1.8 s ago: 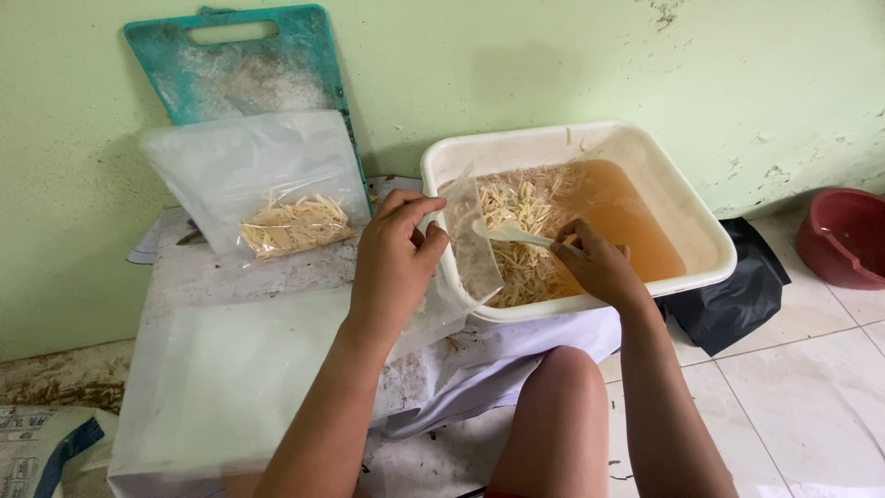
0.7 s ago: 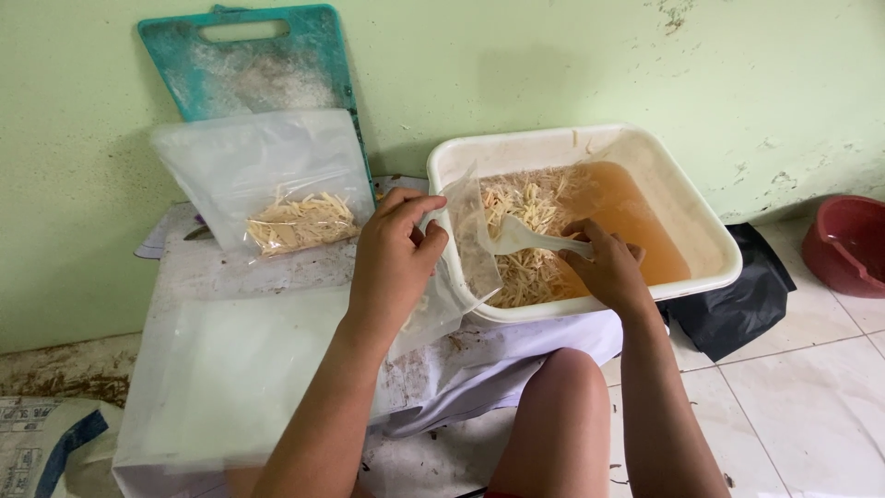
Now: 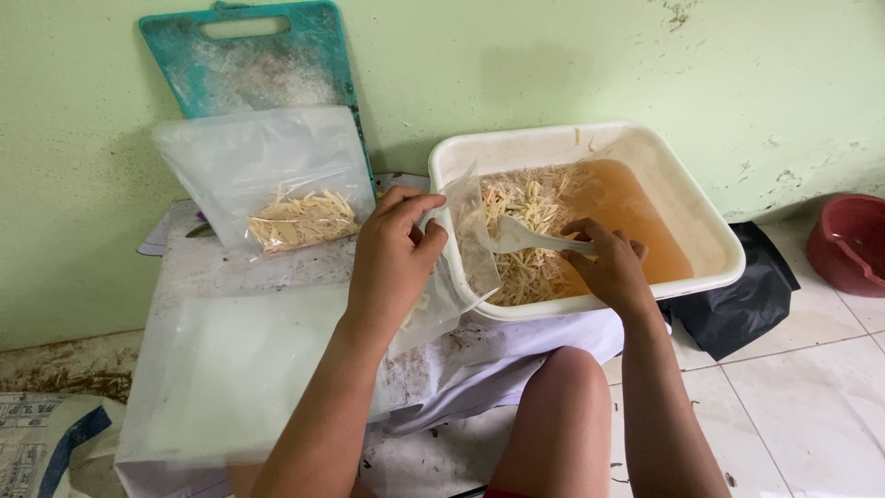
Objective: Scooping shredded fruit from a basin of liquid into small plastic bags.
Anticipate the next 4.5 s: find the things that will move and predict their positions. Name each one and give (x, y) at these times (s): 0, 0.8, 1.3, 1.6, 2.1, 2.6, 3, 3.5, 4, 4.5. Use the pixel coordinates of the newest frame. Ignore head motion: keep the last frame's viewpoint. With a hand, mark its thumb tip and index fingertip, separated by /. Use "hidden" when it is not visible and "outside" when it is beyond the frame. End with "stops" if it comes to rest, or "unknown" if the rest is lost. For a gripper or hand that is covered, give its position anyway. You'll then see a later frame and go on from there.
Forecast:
white plastic spoon: (534, 239) (535, 236) (585, 181) (509, 212) (424, 256) (420, 259) (430, 239) (647, 164) (681, 245) (614, 203)
clear plastic zip bag: (449, 268) (444, 269) (437, 275) (435, 282) (422, 282) (415, 285) (417, 280) (434, 275) (450, 273) (455, 273)
spoonful of shredded fruit: (484, 230) (487, 220) (503, 183) (451, 240) hidden hidden hidden hidden hidden hidden
left hand: (433, 228)/(442, 203) (435, 229)/(441, 204) (432, 231)/(441, 207) (434, 236)/(443, 214) (405, 224)/(414, 205) (394, 220)/(408, 202) (397, 221)/(410, 199) (427, 229)/(436, 205) (442, 233)/(450, 207) (440, 237)/(454, 212)
right hand: (570, 256)/(565, 231) (568, 250)/(567, 225) (653, 177)/(654, 157) (540, 201)/(546, 176) (419, 244)/(426, 228) (419, 252)/(419, 239) (444, 232)/(442, 227) (720, 166)/(730, 146) (696, 237)/(714, 231) (633, 200)/(644, 195)

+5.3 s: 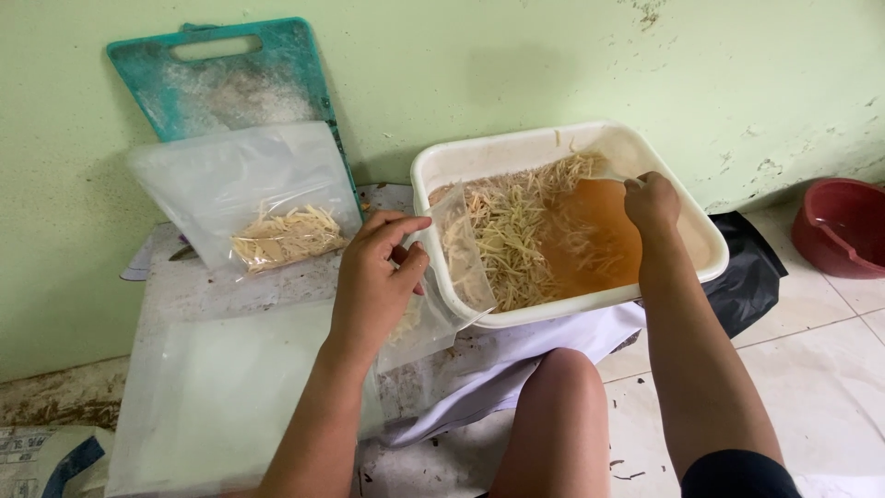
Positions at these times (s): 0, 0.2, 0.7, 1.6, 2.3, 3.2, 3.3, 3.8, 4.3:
white plastic spoon: (614, 177) (618, 173) (620, 162) (544, 205) (545, 196) (537, 205) stops
spoonful of shredded fruit: (577, 167) (579, 162) (584, 143) (497, 192) (505, 171) (494, 178) stops
right hand: (628, 183)/(638, 186) (632, 183)/(640, 186) (635, 177)/(643, 174) (583, 221)/(578, 218) (584, 213)/(576, 212) (582, 215)/(577, 232) stops

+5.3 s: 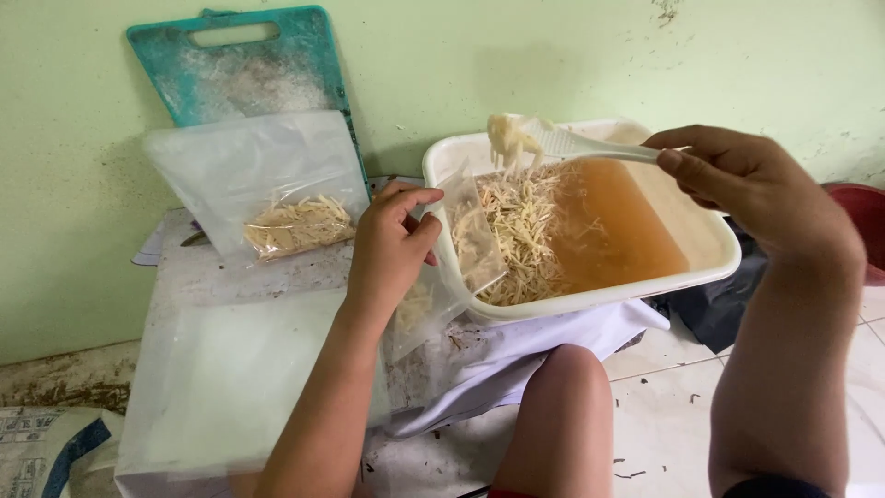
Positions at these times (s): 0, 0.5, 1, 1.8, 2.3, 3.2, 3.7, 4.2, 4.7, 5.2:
white plastic spoon: (584, 147) (501, 196) (434, 245) (427, 269) (425, 269) (436, 282) (444, 274) (450, 283) (448, 267) (445, 263)
clear plastic zip bag: (442, 268) (433, 279) (421, 284) (411, 291) (412, 293) (408, 302) (426, 307) (429, 307) (435, 294) (432, 296)
spoonful of shredded fruit: (512, 137) (445, 231) hidden hidden hidden hidden hidden hidden hidden hidden
left hand: (434, 225)/(444, 200) (425, 226)/(437, 202) (408, 218)/(421, 197) (400, 219)/(412, 200) (403, 219)/(413, 199) (395, 229)/(407, 208) (412, 237)/(426, 217) (418, 242)/(431, 221) stops
right hand: (674, 163)/(646, 152) (545, 192)/(537, 180) (444, 256)/(446, 243) (438, 270)/(439, 266) (446, 270)/(440, 258) (460, 277)/(450, 287) (452, 272)/(453, 272) (462, 286)/(463, 286) (446, 272)/(459, 268) (452, 265)/(461, 261)

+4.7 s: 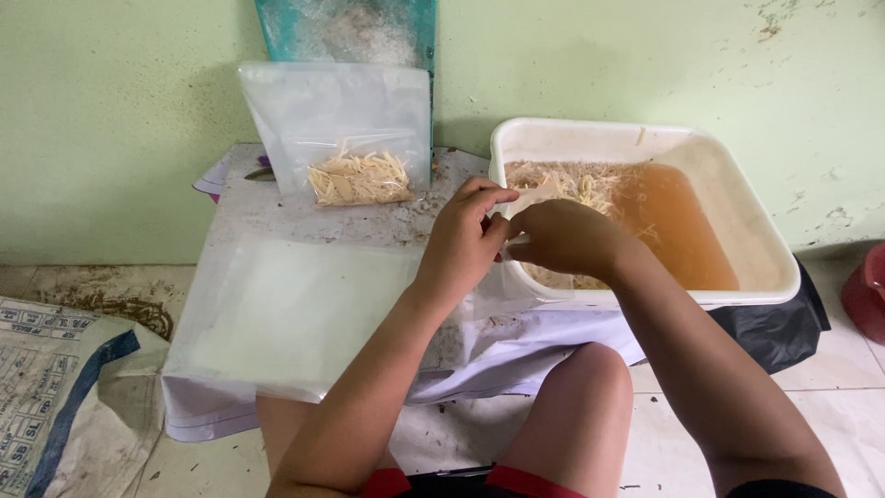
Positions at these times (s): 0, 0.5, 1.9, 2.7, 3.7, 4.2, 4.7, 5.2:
white plastic spoon: (509, 248) (509, 243) (698, 185) (662, 210) (705, 254) (653, 240) (661, 208) (614, 219)
clear plastic zip bag: (498, 270) (495, 271) (473, 247) (522, 260) (504, 247) stops
left hand: (496, 217)/(516, 197) (494, 214)/(510, 196) (464, 191)/(479, 172) (528, 211)/(537, 187) (485, 203)/(502, 190) (483, 204)/(501, 186) (472, 200)/(491, 178) (474, 204)/(493, 184)
right hand: (509, 251)/(518, 251) (517, 245)/(523, 244) (745, 195)/(750, 188) (712, 255)/(703, 220) (738, 254)/(730, 262) (695, 250)/(687, 248) (702, 232)/(689, 226) (642, 241)/(641, 231)

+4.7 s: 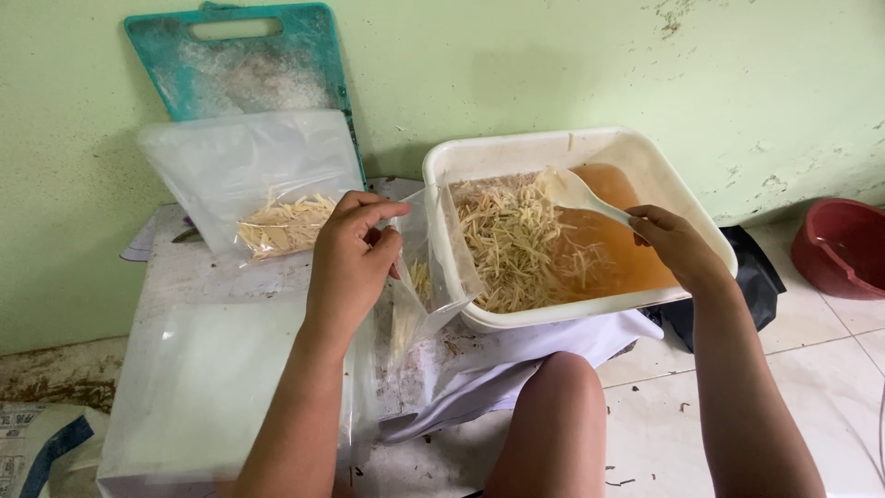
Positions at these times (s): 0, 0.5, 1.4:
white plastic spoon: (595, 203) (554, 220) (516, 210)
right hand: (635, 222)/(623, 217) (583, 238)/(582, 227) (563, 229)/(552, 223)

